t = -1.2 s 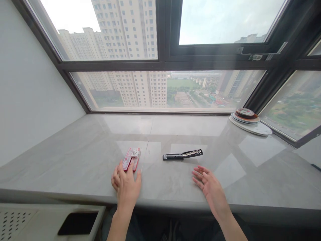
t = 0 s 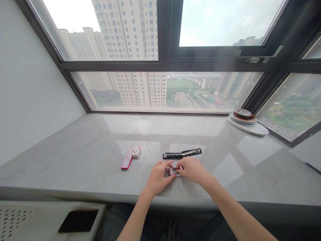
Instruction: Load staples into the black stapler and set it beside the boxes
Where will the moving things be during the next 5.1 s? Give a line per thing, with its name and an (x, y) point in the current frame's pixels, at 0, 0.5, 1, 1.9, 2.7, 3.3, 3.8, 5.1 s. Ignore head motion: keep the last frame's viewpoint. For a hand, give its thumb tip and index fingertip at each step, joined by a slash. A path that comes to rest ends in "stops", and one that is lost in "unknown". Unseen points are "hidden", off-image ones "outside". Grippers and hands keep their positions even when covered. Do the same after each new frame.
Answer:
black stapler: (182, 154) (182, 154) (182, 154) (186, 161) (185, 161) (180, 162) (184, 161) (179, 166)
pink staple box: (175, 171) (175, 172) (185, 172) (174, 176) stops
silver strip of staples: (176, 169) (176, 166) (186, 171) (175, 163) (172, 164) hidden hidden hidden
left hand: (175, 176)/(176, 163) (174, 176)/(176, 163) (172, 168)/(173, 164) (174, 169)/(172, 163) (173, 169)/(171, 163) (174, 169)/(172, 163) (168, 168)/(176, 160) (131, 167)/(128, 159)
right hand: (179, 170)/(179, 172) (182, 170)/(180, 170) (193, 177)/(189, 169) (177, 163)/(176, 163) (177, 167)/(176, 166) (183, 160)/(183, 156) (185, 160)/(187, 158) (181, 164)/(181, 161)

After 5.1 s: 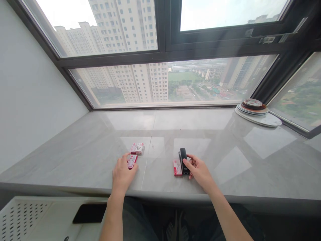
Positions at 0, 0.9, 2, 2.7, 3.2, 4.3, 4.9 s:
black stapler: (184, 161) (185, 162) (184, 162) (185, 162) (185, 162) (198, 160) (249, 154)
pink staple box: (178, 168) (178, 168) (178, 168) (178, 168) (178, 168) (195, 173) (248, 166)
pink staple box: (132, 161) (178, 168) (178, 170) (178, 170) (178, 170) (194, 168) (247, 163)
pink staple box: (134, 148) (134, 148) (134, 161) (179, 165) (178, 165) (193, 164) (246, 159)
small white box: (140, 147) (140, 147) (140, 147) (140, 147) (142, 148) (188, 151) (236, 145)
left hand: (134, 164)/(131, 156) (181, 162)/(177, 163) (135, 167)/(137, 156) (183, 177)/(183, 159) (143, 144)/(139, 142) (188, 152)/(181, 145) (239, 144)/(223, 138)
right hand: (186, 160)/(185, 156) (186, 161)/(185, 157) (186, 160)/(185, 157) (186, 161)/(185, 162) (188, 176)/(192, 160) (198, 175)/(193, 162) (250, 168)/(242, 158)

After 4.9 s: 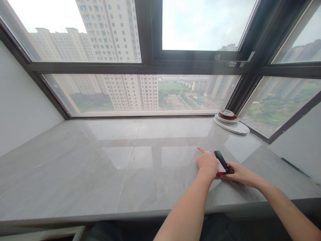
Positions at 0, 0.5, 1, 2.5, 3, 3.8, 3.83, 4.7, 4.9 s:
black stapler: (222, 162) (220, 163) (220, 163) (220, 163) (218, 158) (160, 167) (159, 166) (176, 168) (176, 168)
pink staple box: (221, 174) (215, 171) (215, 171) (215, 171) (213, 171) hidden hidden (147, 174) (147, 174)
pink staple box: (220, 171) (215, 169) (215, 169) (215, 169) (214, 168) hidden hidden (120, 162) (119, 165)
pink staple box: (220, 167) (216, 165) (216, 165) (216, 165) (214, 164) (152, 170) (151, 170) (116, 161) (110, 171)
small white box: (211, 154) (207, 156) (207, 156) (207, 156) (207, 156) (151, 159) (150, 159) (146, 159) (146, 159)
left hand: (214, 153)/(201, 147) (165, 171)/(167, 166) (156, 178)/(154, 163) unknown
right hand: (223, 176)/(217, 166) (198, 181)/(195, 170) (165, 182)/(165, 166) (166, 182)/(166, 166) (212, 155)/(214, 148) (161, 164)/(159, 165) (159, 163)/(157, 165) (176, 166)/(175, 166) (176, 166)/(175, 164)

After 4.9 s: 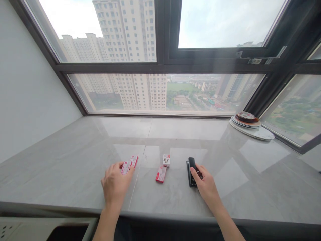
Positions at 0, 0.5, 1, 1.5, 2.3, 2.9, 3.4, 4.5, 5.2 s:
black stapler: (192, 171) (191, 173) (182, 176) (176, 175) (185, 175) (185, 174) (187, 174) (184, 174) (170, 172)
pink staple box: (161, 174) (166, 182) (172, 191) (172, 190) (177, 191) (171, 192) (165, 190) (177, 192) (176, 192)
pink staple box: (125, 168) (119, 181) stops
left hand: (131, 166)/(126, 164) (169, 175)/(168, 167) (176, 198)/(177, 181) (169, 199)/(171, 180) (166, 198)/(167, 189) (165, 198)/(167, 188) (165, 198)/(167, 181) (168, 187)/(171, 183) (178, 196)/(177, 188)
right hand: (193, 169)/(190, 167) (189, 174)/(192, 164) (188, 178)/(181, 170) (182, 164)/(179, 163) (185, 186)/(187, 193) (173, 177)/(172, 179) (164, 175)/(163, 177) (197, 182)/(200, 183) (172, 176)/(173, 173)

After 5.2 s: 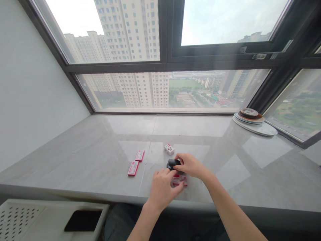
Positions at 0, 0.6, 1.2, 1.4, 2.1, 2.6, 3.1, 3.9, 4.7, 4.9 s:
black stapler: (174, 164) (179, 162) (186, 166) (189, 165) (156, 167) (140, 161) stops
pink staple box: (180, 180) (137, 167) hidden hidden hidden hidden hidden (133, 167) stops
small white box: (169, 149) (169, 149) (169, 149) (169, 150) (150, 158) (136, 156) stops
left hand: (182, 183)/(181, 177) (143, 166)/(140, 168) (157, 161)/(153, 148) (172, 158)/(166, 146) (152, 168)/(154, 158) (135, 162)/(139, 153) (130, 163)/(133, 154) (175, 177)/(174, 162) stops
right hand: (176, 167)/(177, 165) (180, 164)/(183, 163) (184, 164)/(185, 166) (187, 161)/(188, 168) (157, 169)/(155, 160) (141, 164)/(140, 157) (163, 162)/(164, 154) unknown

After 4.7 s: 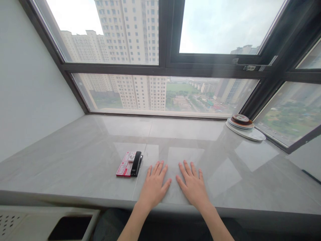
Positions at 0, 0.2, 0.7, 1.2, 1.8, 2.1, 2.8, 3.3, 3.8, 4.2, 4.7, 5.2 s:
black stapler: (136, 163) (136, 163) (136, 163) (139, 163) (169, 162) (178, 161) (178, 161) (178, 161) (178, 161) (178, 161) (178, 161) (181, 167)
pink staple box: (127, 170) (127, 170) (127, 170) (127, 170) (127, 170) (127, 170) (157, 178) (179, 177) (170, 178) (179, 178) (177, 182) (177, 182)
silver strip of staples: hidden hidden hidden hidden hidden hidden hidden hidden (170, 172) (180, 177) (177, 179) (168, 169)
left hand: (170, 180)/(170, 165) (169, 180)/(170, 166) (169, 180)/(169, 166) (164, 186)/(169, 177) (171, 178)/(172, 166) (167, 175)/(167, 164) (156, 183)/(160, 175) (170, 183)/(171, 171) (170, 183)/(171, 170) (169, 179)/(168, 167) (161, 166)/(158, 160) (167, 175)/(167, 170)

